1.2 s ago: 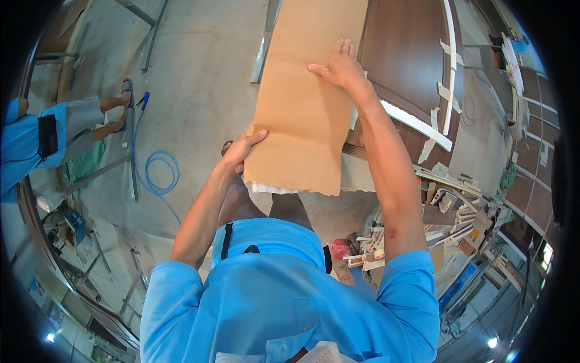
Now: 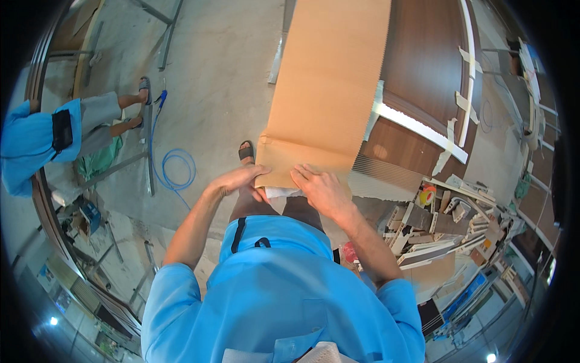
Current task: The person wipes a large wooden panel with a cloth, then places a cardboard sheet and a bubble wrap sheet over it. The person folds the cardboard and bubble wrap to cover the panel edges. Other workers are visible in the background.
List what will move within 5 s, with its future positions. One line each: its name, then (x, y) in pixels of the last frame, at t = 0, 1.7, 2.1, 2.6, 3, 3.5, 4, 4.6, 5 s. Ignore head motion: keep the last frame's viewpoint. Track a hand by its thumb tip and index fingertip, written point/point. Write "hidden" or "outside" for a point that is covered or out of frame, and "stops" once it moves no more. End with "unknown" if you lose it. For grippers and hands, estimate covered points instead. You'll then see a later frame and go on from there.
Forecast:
large brown corrugated cardboard sheet: (324, 95) (317, 126) (320, 115) (315, 76) (315, 80) (317, 95) (326, 78) (324, 73) (334, 63)
white bubble wrap sheet: (282, 192) (276, 206) (274, 191) (268, 182) (265, 183) (268, 185) (268, 172) (268, 178) (266, 181)
left hand: (267, 162)/(271, 173) (267, 168)/(266, 175) (267, 156)/(273, 157) (259, 152)/(264, 151) (255, 150)/(260, 151) (258, 154)/(256, 155) (262, 146)/(256, 145) (258, 151)/(252, 151) (343, 71)/(348, 43)
right hand: (306, 193)/(297, 172) (302, 192)/(298, 180) (299, 193)/(292, 179) (361, 175)/(350, 173) (370, 186)/(366, 181) (395, 178)/(393, 176) (402, 158)/(398, 156) (347, 162)/(345, 151) (346, 164)/(346, 162)

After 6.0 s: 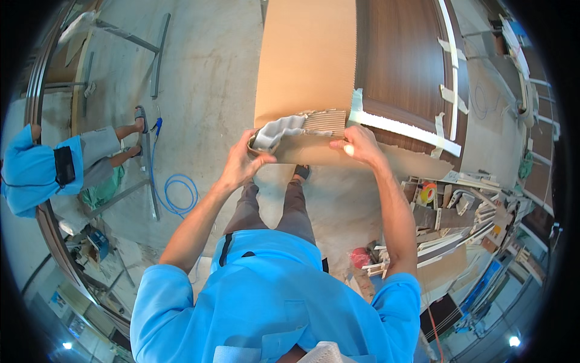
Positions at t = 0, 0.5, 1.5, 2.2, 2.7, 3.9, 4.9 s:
large brown corrugated cardboard sheet: (306, 77) (310, 75) (307, 64) (312, 62) (320, 32) (311, 23) (312, 13)
white bubble wrap sheet: (279, 130) (283, 173) (285, 117) (287, 112) (283, 108) hidden (283, 113)
left hand: (271, 153)/(263, 131) (262, 168)/(269, 164) (282, 110)/(282, 107) (289, 132)/(289, 114) (289, 132)/(292, 110) (300, 132)/(296, 100) (278, 143)/(254, 122)
right hand: (330, 146)/(353, 145) (314, 57)/(320, 26) (295, 159)/(296, 126) (302, 122)/(311, 124) (359, 137)/(367, 142) (374, 130)/(380, 124) (313, 137)/(309, 118)

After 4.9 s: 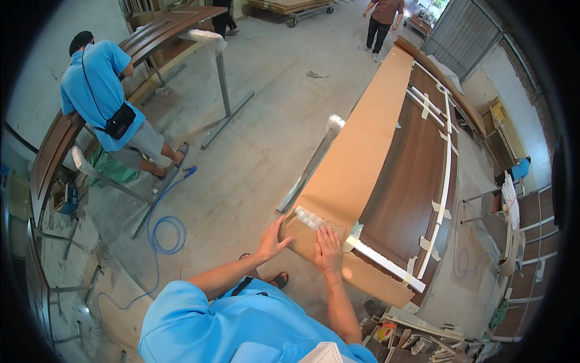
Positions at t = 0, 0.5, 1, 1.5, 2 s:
large brown corrugated cardboard sheet: (355, 163) (342, 184) (327, 196) (325, 219) (340, 188)
white bubble wrap sheet: (308, 219) (312, 220) (296, 255) (278, 283) (303, 243)
left hand: (292, 238)/(285, 215) (289, 231)/(287, 226) (279, 249)/(282, 243) (272, 261)/(276, 256) (279, 233)/(281, 233)
right hand: (317, 245)/(321, 231) (308, 246)/(321, 223) (296, 260)/(299, 254) (323, 200)/(335, 183) (316, 241)/(320, 223)

